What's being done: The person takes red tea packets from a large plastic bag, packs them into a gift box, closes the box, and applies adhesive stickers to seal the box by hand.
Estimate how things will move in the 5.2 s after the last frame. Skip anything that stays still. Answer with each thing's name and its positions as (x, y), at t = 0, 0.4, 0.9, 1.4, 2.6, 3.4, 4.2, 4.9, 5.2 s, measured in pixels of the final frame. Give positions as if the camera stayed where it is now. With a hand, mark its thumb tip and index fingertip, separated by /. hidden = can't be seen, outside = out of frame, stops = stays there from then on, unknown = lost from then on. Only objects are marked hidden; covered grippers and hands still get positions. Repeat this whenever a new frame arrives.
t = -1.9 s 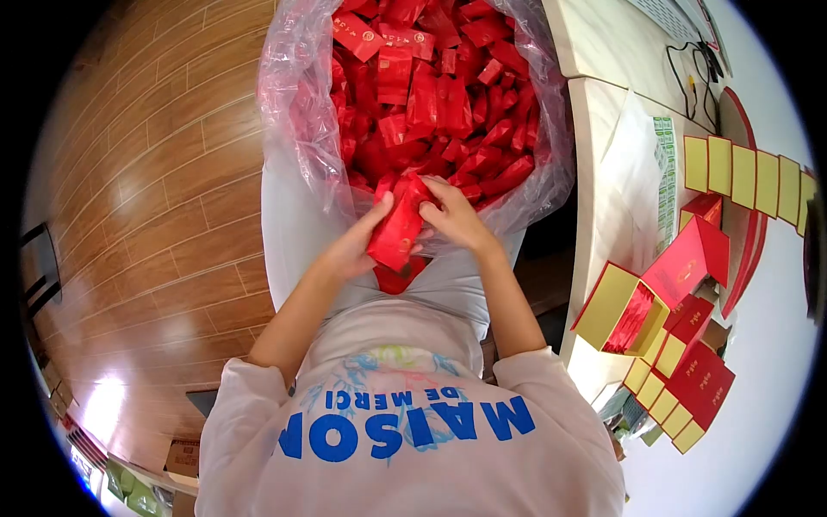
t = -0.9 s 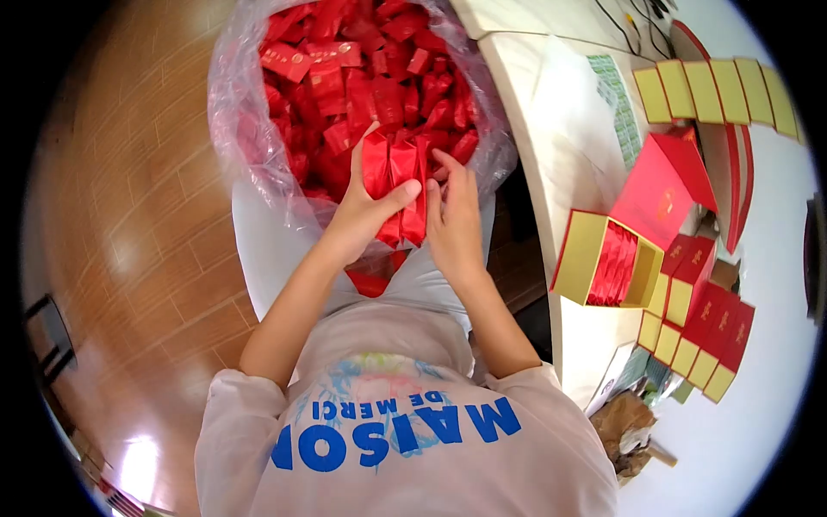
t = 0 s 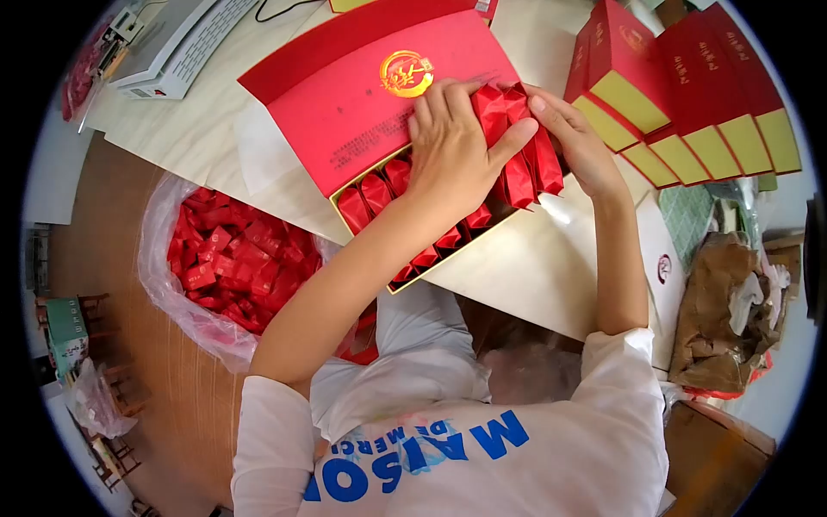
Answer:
bunch of red tea packets: (517, 142) (508, 162) (488, 181) (331, 223) hidden hidden hidden hidden hidden
bunch of red tea packets: hidden hidden hidden hidden hidden (251, 314) (276, 342) (277, 332) (278, 327)
red tea packet: hidden hidden hidden hidden (241, 262) (282, 275) hidden hidden hidden
left hand: (531, 129)/(471, 81) (493, 128)/(458, 119) (471, 135)/(453, 109) (238, 444)/(244, 441) (227, 330)/(234, 318) (230, 318)/(227, 314) (252, 335)/(264, 329) (250, 326)/(256, 320) (260, 322)/(258, 320)
right hand: (536, 94)/(513, 88) (510, 114)/(491, 106) (489, 143)/(488, 112) (345, 355)/(321, 355) (244, 275)/(247, 249) (270, 261)/(270, 258) (277, 280)/(277, 270) (278, 304)/(273, 292) (282, 292)/(263, 271)

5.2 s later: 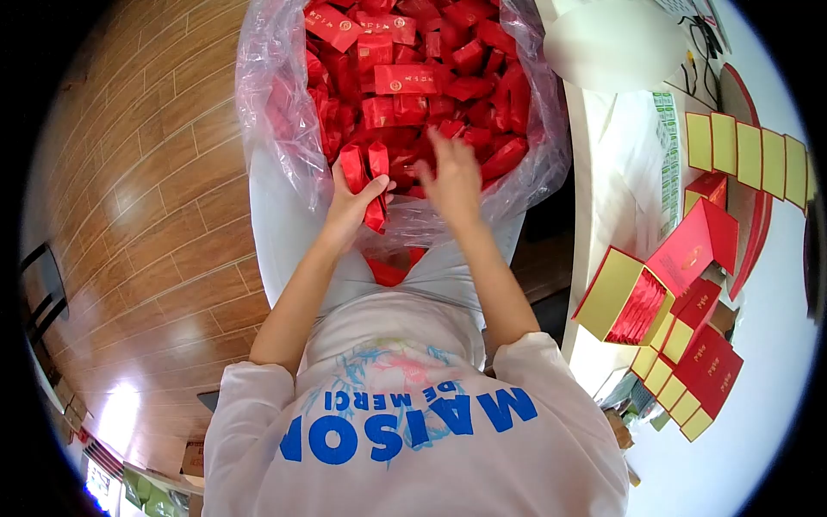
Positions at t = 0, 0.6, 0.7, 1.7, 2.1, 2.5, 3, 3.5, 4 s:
bunch of red tea packets: (367, 184) (403, 187) (416, 189) (674, 330) (656, 330) (652, 327) (642, 324) (651, 315) hidden
left hand: (385, 174)/(355, 152) (404, 167)/(416, 157) (428, 177)/(435, 160) (688, 344)/(700, 303) (683, 323)/(676, 297) (676, 316)/(675, 299) (670, 314)/(684, 306) (621, 321)/(648, 270) (620, 336)/(646, 274)
right hand: (423, 167)/(436, 130) (437, 221)/(431, 181) (443, 257)/(432, 214) (697, 338)/(697, 318) (688, 329)/(678, 313) (680, 324)/(681, 312) (663, 314)/(673, 309) (667, 303)/(671, 297) (670, 289)/(664, 281)

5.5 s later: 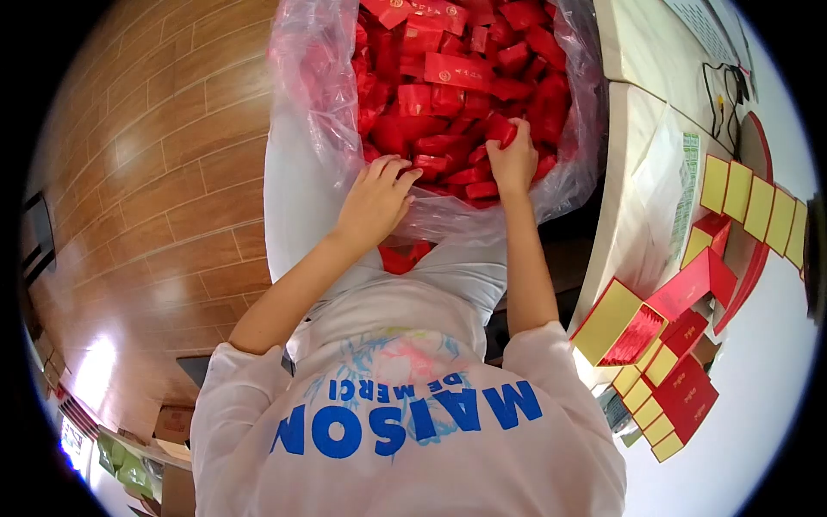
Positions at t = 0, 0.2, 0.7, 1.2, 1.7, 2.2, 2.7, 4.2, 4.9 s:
bunch of red tea packets: (500, 131) (492, 138) (407, 175) (419, 209) (451, 270) (621, 365) (675, 407) (664, 368) (646, 361)
left hand: (409, 200)/(418, 171) (439, 196)/(433, 157) (423, 166)/(392, 134) (397, 165)/(424, 183) (425, 185)/(448, 241) (623, 338)/(638, 280) (671, 399)/(691, 372) (652, 342)/(653, 337) (655, 348)/(666, 336)
right hand: (491, 141)/(514, 123) (502, 158)/(512, 151) (459, 148)/(495, 121) (465, 197)/(491, 164) (451, 295)/(469, 256) (567, 354)/(608, 334) (672, 384)/(683, 387) (682, 339)/(674, 341) (670, 315)/(672, 307)

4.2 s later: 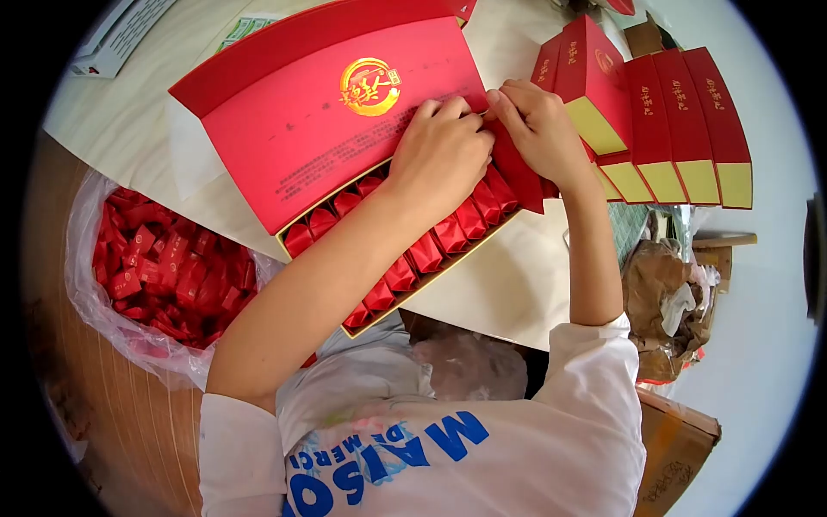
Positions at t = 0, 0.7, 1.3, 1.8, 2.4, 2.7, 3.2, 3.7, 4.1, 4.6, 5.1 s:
red gift box with hinged lid: (394, 187) (387, 197) (395, 190) (392, 195) (392, 195) (392, 195) (362, 208) (357, 201) (364, 201) (367, 199) (373, 270)
bunch of red tea packets: (517, 165) (498, 187) (512, 200) (512, 200) (512, 200) (512, 200) hidden hidden hidden hidden hidden
translucent paper sheet with red logo: (596, 278) (596, 278) (596, 278) (596, 278) (594, 280) (595, 278) (469, 206) (387, 224) (386, 224) (379, 227) hidden
left hand: (482, 155)/(476, 150) (475, 164)/(469, 131) (422, 244)/(444, 177) (414, 239)/(436, 179) unknown
right hand: (493, 96)/(501, 110) (469, 96)/(480, 81) (504, 152)/(499, 149) (587, 240)/(597, 233) (574, 253)/(583, 245) (576, 253)/(583, 245) (444, 281)/(439, 267) (340, 313)/(321, 296) (348, 320)/(326, 300) (492, 224)/(494, 194) (641, 242)/(628, 203)

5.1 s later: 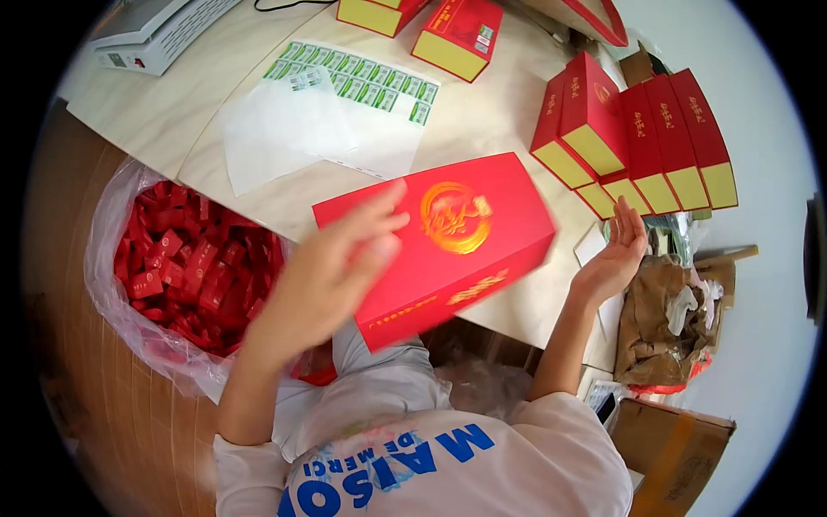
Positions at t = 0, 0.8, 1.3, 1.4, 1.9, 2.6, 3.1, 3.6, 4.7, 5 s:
red gift box with hinged lid: (439, 246) (407, 232) stops
left hand: (379, 237)/(389, 193) (283, 132)/(283, 119) (305, 93)/(286, 75) (305, 93)/(291, 75) (299, 97)/(299, 76) (294, 98)/(293, 80) (300, 95)/(295, 78) stops
right hand: (640, 236)/(626, 207) (374, 79)/(365, 68) (328, 63)/(321, 52) (319, 66)/(311, 53) (313, 74)/(304, 70) stops

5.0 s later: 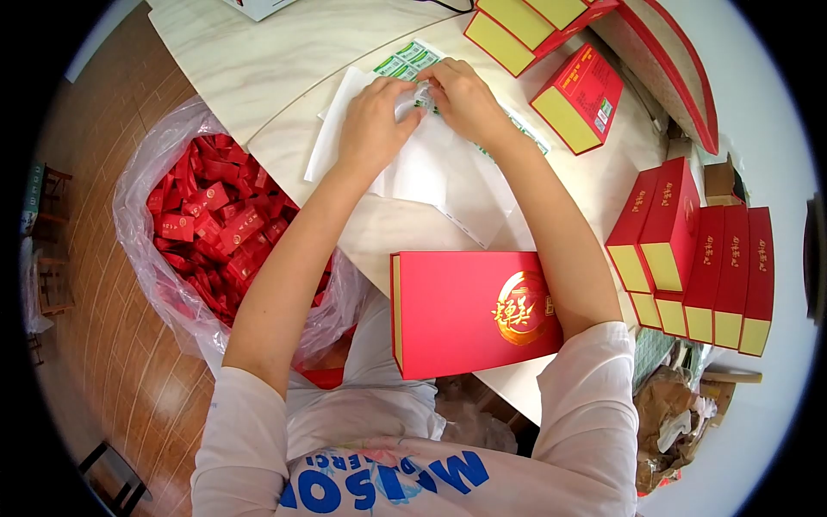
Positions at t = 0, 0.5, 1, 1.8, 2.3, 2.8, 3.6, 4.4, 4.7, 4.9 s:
green and white QR code sticker: (423, 94) (421, 89) (422, 90) (556, 17) (431, 307) (424, 299) (422, 296) stops
left hand: (416, 110)/(413, 87) (406, 98)/(406, 81) (405, 94)/(405, 84) (416, 109)/(436, 102) (405, 293)/(420, 272) (384, 273)/(418, 273) (408, 303)/(417, 273) (409, 303)/(416, 272) (424, 303)/(427, 271) (432, 275)/(444, 270)
right hand: (434, 91)/(425, 82) (434, 89)/(421, 78) (435, 85)/(428, 75) (586, 38)/(584, 25) (452, 293)/(458, 264) (442, 293)/(451, 262) (437, 299)/(446, 263) (434, 291)/(431, 257) (474, 274)/(471, 243) (478, 276)/(474, 251)

